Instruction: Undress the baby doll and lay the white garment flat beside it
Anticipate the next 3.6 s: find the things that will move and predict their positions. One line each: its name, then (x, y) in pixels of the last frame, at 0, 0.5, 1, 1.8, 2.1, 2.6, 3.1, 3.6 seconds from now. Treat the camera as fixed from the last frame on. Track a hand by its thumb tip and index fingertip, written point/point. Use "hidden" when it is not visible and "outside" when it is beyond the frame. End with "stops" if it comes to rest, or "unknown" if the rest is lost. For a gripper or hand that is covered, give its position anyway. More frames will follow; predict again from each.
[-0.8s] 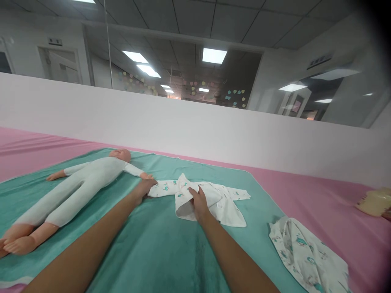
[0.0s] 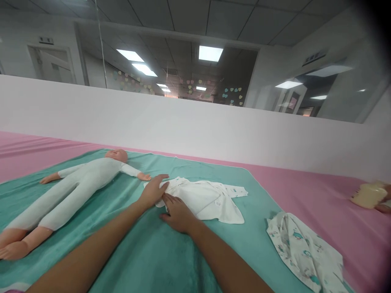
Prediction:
left hand: (168, 183)/(170, 178) (177, 216)/(185, 204) (179, 200)/(180, 201) (185, 206)/(175, 217) (196, 200)/(196, 201) (188, 186)/(187, 178) (188, 181)/(188, 180) (190, 186)/(193, 184)
right hand: (160, 216)/(160, 195) (204, 221)/(202, 211) (235, 213)/(243, 218) (248, 211)/(245, 201) (212, 203)/(211, 197) (211, 192)/(216, 188) (220, 185)/(216, 186) (240, 189)/(243, 192)

